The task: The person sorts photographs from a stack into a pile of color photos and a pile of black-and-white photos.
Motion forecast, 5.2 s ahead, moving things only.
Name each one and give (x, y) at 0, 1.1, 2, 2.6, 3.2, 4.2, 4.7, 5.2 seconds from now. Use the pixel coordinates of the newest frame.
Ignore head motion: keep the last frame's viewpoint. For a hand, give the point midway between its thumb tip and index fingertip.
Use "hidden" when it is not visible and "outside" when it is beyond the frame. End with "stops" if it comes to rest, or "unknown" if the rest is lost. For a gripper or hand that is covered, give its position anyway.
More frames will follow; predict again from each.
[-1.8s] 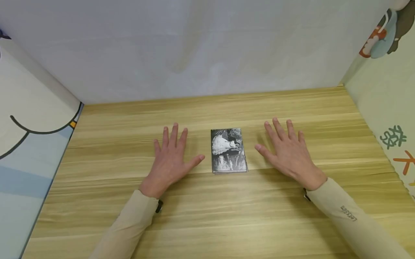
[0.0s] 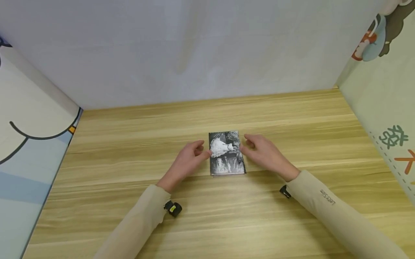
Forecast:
black-and-white photo of a woman in a white dress: (226, 153) (223, 148) (221, 143) (219, 141) (214, 141) (202, 144) (191, 139) (182, 132)
left hand: (205, 145) (204, 150) (205, 143) (201, 141) (195, 141) (182, 144) (173, 138) (167, 129)
right hand: (238, 140) (230, 144) (231, 139) (229, 137) (226, 137) (214, 139) (203, 135) (194, 128)

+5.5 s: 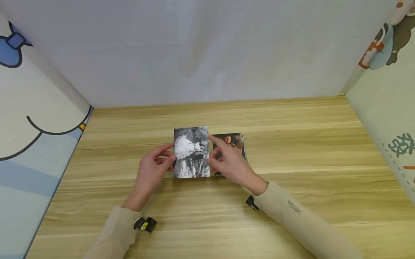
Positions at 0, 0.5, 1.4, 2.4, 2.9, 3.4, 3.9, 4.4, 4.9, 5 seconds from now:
black-and-white photo of a woman in a white dress: (191, 152) (188, 154) (185, 165) (182, 170) stops
left hand: (175, 150) (172, 151) (168, 161) (167, 165) (167, 167) (167, 168) (167, 163) (180, 160) (199, 160) (203, 159)
right hand: (204, 147) (200, 149) (197, 158) (194, 162) (194, 165) (194, 163) (196, 162) (210, 160) (236, 155) (239, 154)

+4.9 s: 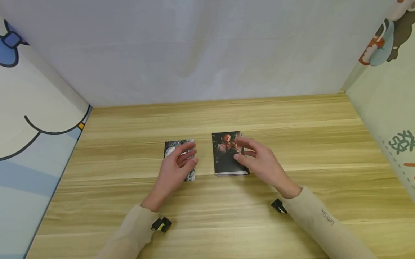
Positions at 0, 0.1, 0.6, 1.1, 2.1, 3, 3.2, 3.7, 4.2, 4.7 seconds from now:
dark color photo of an embracing couple: (229, 152) (229, 152) (229, 152) (228, 151) (230, 151) (228, 151) (228, 151) (232, 148) (238, 148) (245, 147)
left hand: (194, 150) (198, 150) (211, 148) (213, 148) (216, 150) (212, 148) (212, 148) (212, 147) (219, 148) (225, 147)
right hand: (230, 146) (234, 146) (238, 143) (236, 143) (238, 142) (239, 140) (241, 140) (245, 139) (249, 140) (257, 139)

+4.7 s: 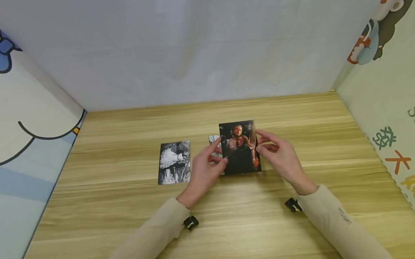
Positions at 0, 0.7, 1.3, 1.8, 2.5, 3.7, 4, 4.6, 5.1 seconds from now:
dark color photo of an embracing couple: (239, 147) (251, 146) (262, 146) (269, 146) (273, 148) (274, 151) stops
left hand: (220, 148) (231, 146) (242, 145) (249, 146) (253, 146) (255, 148) (255, 149) (254, 145) (230, 142)
right hand: (251, 139) (262, 138) (273, 138) (279, 138) (282, 142) (282, 145) (281, 145) (283, 140) (275, 140)

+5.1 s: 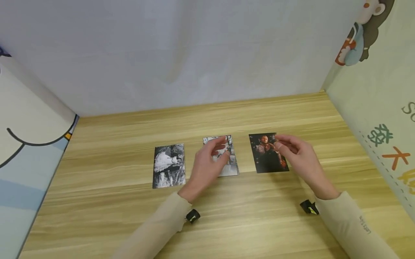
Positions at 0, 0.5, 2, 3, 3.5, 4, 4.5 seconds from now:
black-and-white photo of a man in a hat: (220, 156) (220, 156) (220, 156) (220, 151) stops
left hand: (224, 144) (201, 147) (205, 154) (205, 152) (201, 147) (199, 146) (197, 149)
right hand: (269, 140) (252, 145) (229, 150) (230, 146) (231, 143) (234, 143) (235, 145)

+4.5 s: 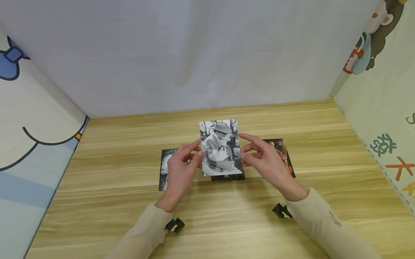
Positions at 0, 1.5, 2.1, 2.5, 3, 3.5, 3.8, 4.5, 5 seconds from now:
black-and-white photo of a man in a hat: (220, 147) (188, 157) (178, 159) (171, 160) (164, 162) (163, 164) (164, 165) (165, 168) (166, 169)
left hand: (200, 145) (167, 156) (158, 159) (151, 159) (147, 159) (146, 160) (147, 161) (148, 165) (150, 166)
right hand: (237, 144) (206, 149) (197, 152) (190, 152) (183, 154) stops

